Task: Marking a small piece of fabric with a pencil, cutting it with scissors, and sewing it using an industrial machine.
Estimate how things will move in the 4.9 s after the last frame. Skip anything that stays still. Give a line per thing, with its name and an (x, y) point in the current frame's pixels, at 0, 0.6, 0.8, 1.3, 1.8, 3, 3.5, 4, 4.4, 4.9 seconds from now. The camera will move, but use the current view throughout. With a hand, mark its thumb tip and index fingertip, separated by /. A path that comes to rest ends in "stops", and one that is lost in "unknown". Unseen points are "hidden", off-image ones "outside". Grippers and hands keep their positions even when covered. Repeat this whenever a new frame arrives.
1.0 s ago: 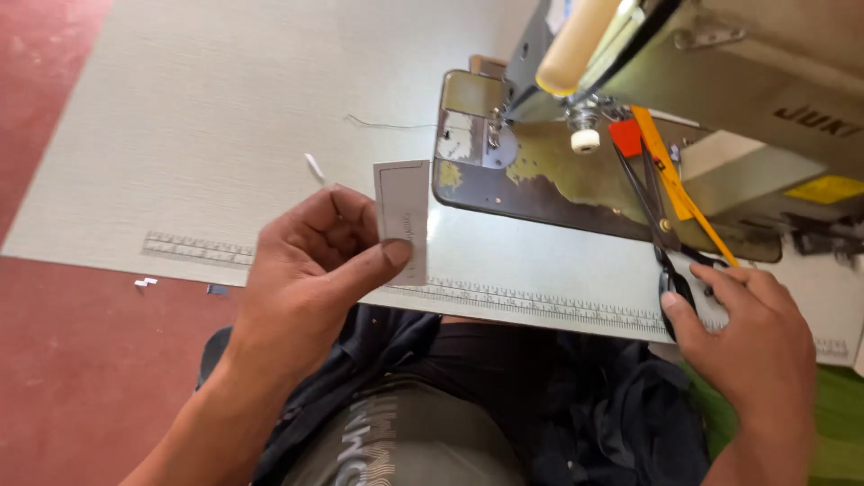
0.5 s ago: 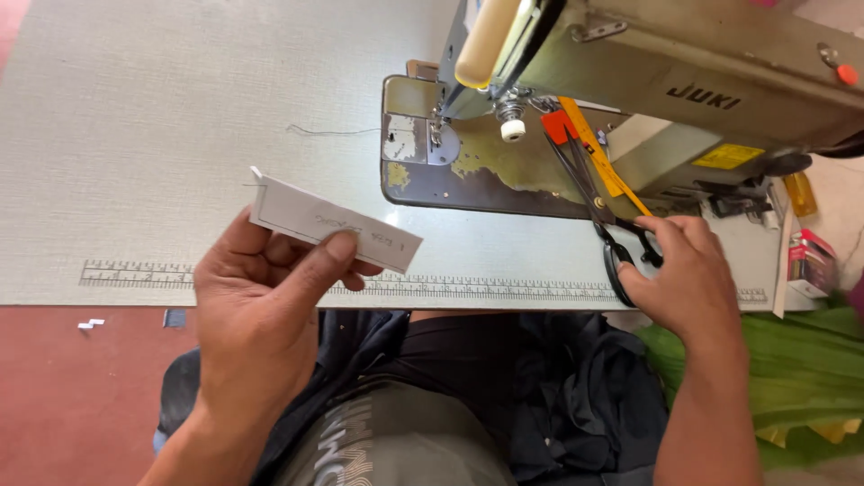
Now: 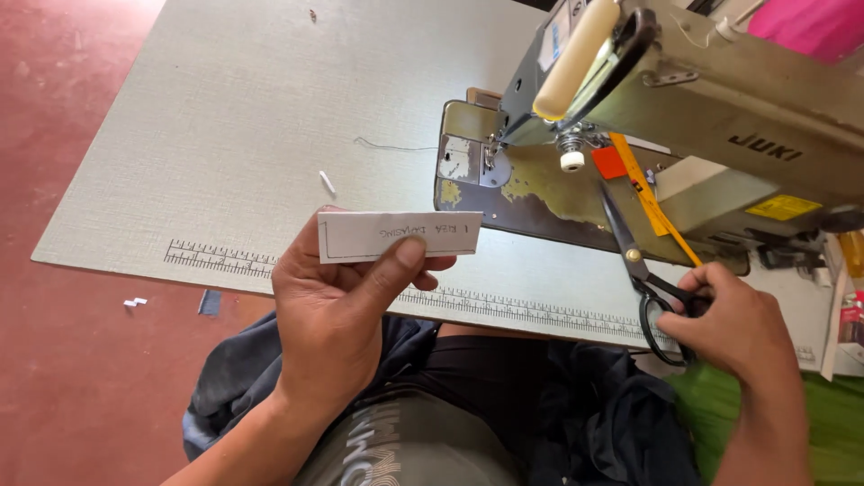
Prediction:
white fabric label with handwriting: (400, 235) (402, 233) (420, 247) (446, 295) (426, 284) (448, 323) (440, 319) (440, 290) (526, 310) (588, 385)
black tailor's scissors: (635, 258) (599, 307) (562, 373) (522, 360) (519, 364) (511, 386) (506, 383) (617, 270) (623, 231) (615, 231)
thin white fabric sliver: (327, 182) (327, 182) (327, 182) (327, 182) (327, 182) (327, 182) (327, 182) (327, 182) (327, 182) (332, 199)
left hand: (416, 247)/(393, 237) (418, 240)/(391, 244) (436, 257)/(411, 262) (467, 309)/(445, 303) (446, 288)/(419, 292) (438, 331)/(452, 323) (431, 319)/(432, 317) (429, 275)/(428, 283) (510, 307)/(502, 308) (396, 229)/(392, 172)
right hand: (672, 323)/(684, 301) (663, 383)/(595, 348) (598, 434)/(539, 387) (557, 479)/(514, 355) (525, 485)/(524, 375) outside/(511, 387) outside/(519, 393) (608, 338)/(629, 300) (630, 283)/(618, 257) (581, 382)/(582, 379)

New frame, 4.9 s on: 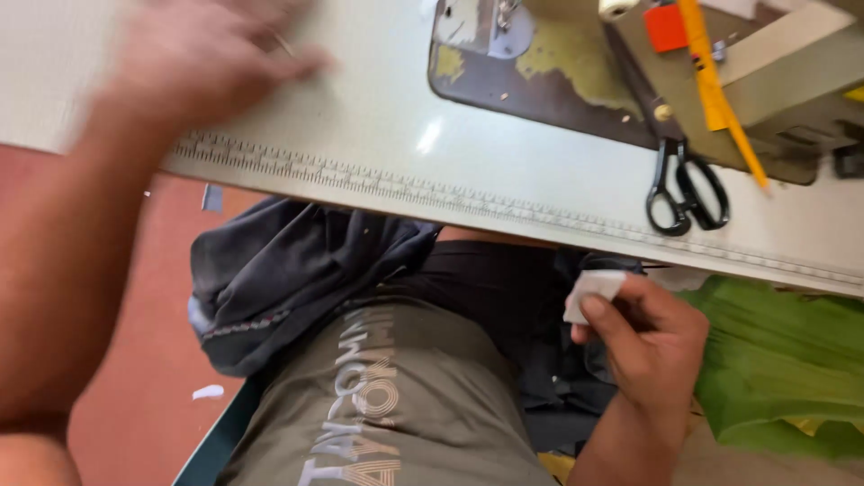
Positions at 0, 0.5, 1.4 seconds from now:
white fabric label with handwriting: (593, 294) (415, 227) (387, 378)
dark navy garment: (304, 270) (302, 262) (255, 279)
left hand: (375, 96)/(373, 16) (192, 224)/(216, 211) (46, 216)/(46, 203)
right hand: (585, 291)/(587, 288) (410, 221)/(406, 210) (397, 380)/(393, 378)

